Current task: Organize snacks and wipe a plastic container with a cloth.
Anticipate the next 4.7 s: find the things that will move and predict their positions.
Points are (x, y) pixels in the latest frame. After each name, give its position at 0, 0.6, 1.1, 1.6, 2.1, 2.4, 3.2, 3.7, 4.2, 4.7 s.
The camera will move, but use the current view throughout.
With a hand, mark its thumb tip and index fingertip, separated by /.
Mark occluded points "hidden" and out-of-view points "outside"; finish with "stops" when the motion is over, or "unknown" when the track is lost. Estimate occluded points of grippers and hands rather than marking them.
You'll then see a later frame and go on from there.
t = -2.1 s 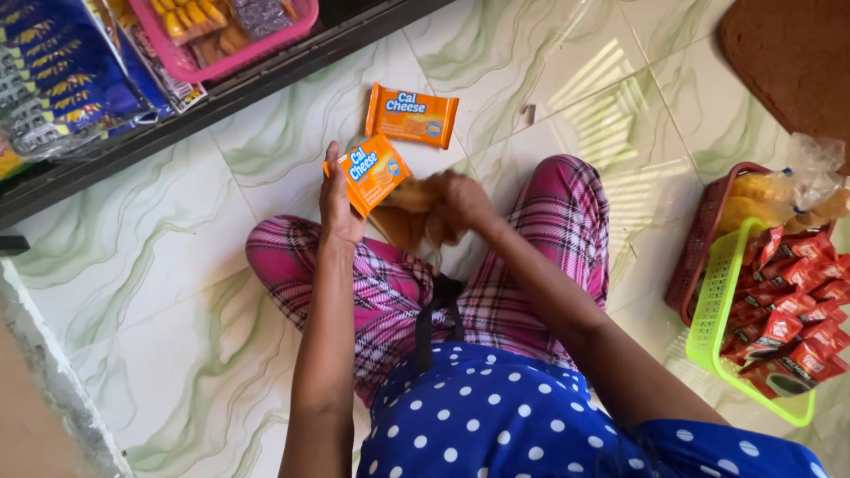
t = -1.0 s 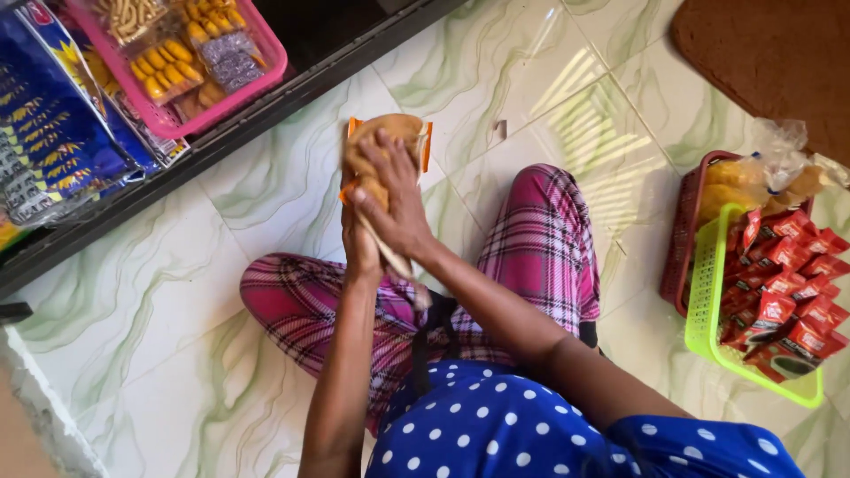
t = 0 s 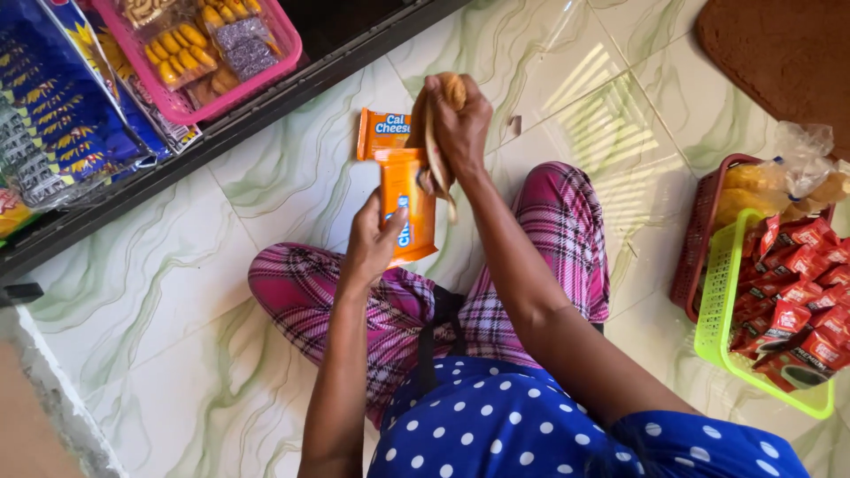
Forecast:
orange Cal Cheese wafer packet: (405, 206) (402, 201) (342, 140) (370, 155) (358, 156) (368, 165) (398, 191) (402, 152) (477, 9) outside
tan cloth: (436, 122) (390, 131) (396, 158) (413, 170) (375, 179) (376, 159) (484, 230) stops
left hand: (407, 209)/(401, 182) (404, 195)/(382, 150) (351, 160)/(318, 132) (355, 169)/(323, 153) (316, 164)/(365, 140) (349, 182)/(368, 149) (422, 205)/(365, 137) (355, 165)/(364, 158) outside outside
right hand: (430, 81)/(434, 87) (374, 135)/(369, 100) (376, 179)/(385, 136) (411, 166)/(418, 138) (357, 246)/(344, 188) (344, 184)/(330, 141) (403, 155)/(403, 142) (448, 133)/(445, 96) (523, 31)/(531, 2) outside

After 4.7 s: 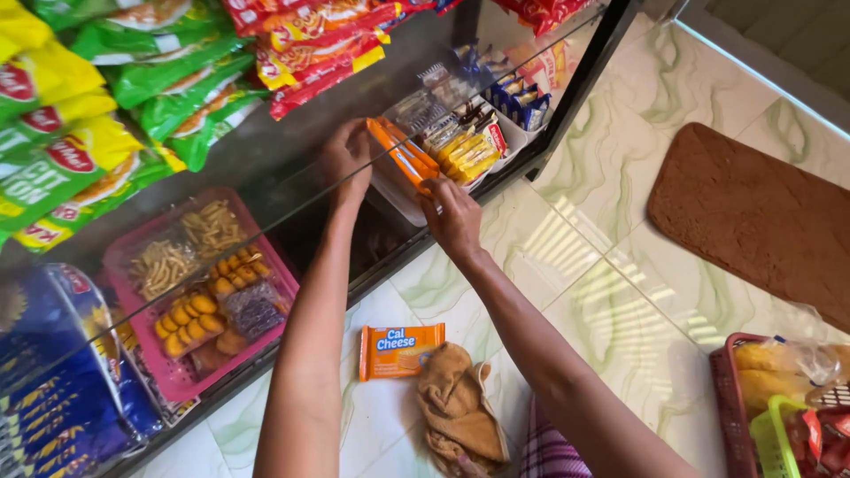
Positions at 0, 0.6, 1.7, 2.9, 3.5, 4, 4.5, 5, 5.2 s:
orange Cal Cheese wafer packet: (401, 157) (382, 152) (377, 161) stops
orange Cal Cheese wafer packet: (401, 351) (401, 351) (357, 363) (381, 428) (371, 434) (316, 356) (337, 370) (323, 398) (314, 416)
tan cloth: (458, 409) (458, 409) (417, 382) (374, 353) (354, 378) (354, 370) (391, 355) (358, 440) (377, 410)
left hand: (364, 130)/(363, 119) (358, 144)/(353, 124) (373, 400)/(342, 356) (359, 417)/(354, 382) (350, 416)/(340, 378) (310, 402)/(295, 375) (322, 425)/(288, 390) (274, 414)/(298, 374) (258, 417)/(283, 372)
right hand: (421, 194)/(427, 184) (402, 184)/(404, 175) (404, 412)/(389, 379) (334, 384)/(329, 364) (305, 435)/(299, 389) (305, 440)/(304, 384) (383, 333)/(369, 329) (328, 477)/(330, 451) (365, 439)/(362, 408)

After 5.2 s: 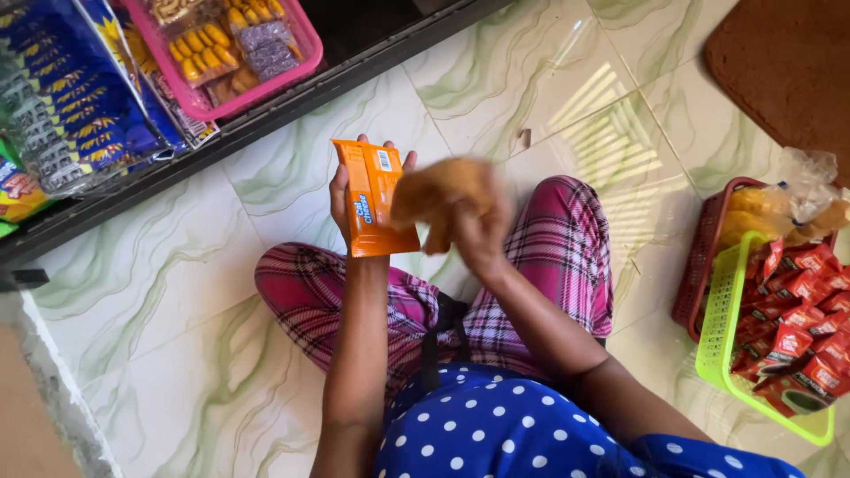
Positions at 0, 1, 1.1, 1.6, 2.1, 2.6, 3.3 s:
orange Cal Cheese wafer packet: (375, 197) (383, 181) (393, 159) outside outside outside outside
tan cloth: (441, 197) (517, 227) stops
left hand: (338, 166)/(361, 136) (351, 159)/(349, 139) (371, 142)/(353, 117) outside outside outside outside
right hand: (442, 200)/(442, 174) (415, 257)/(414, 186) (424, 232)/(419, 179) (532, 67)/(535, 30) outside outside (516, 12)/outside

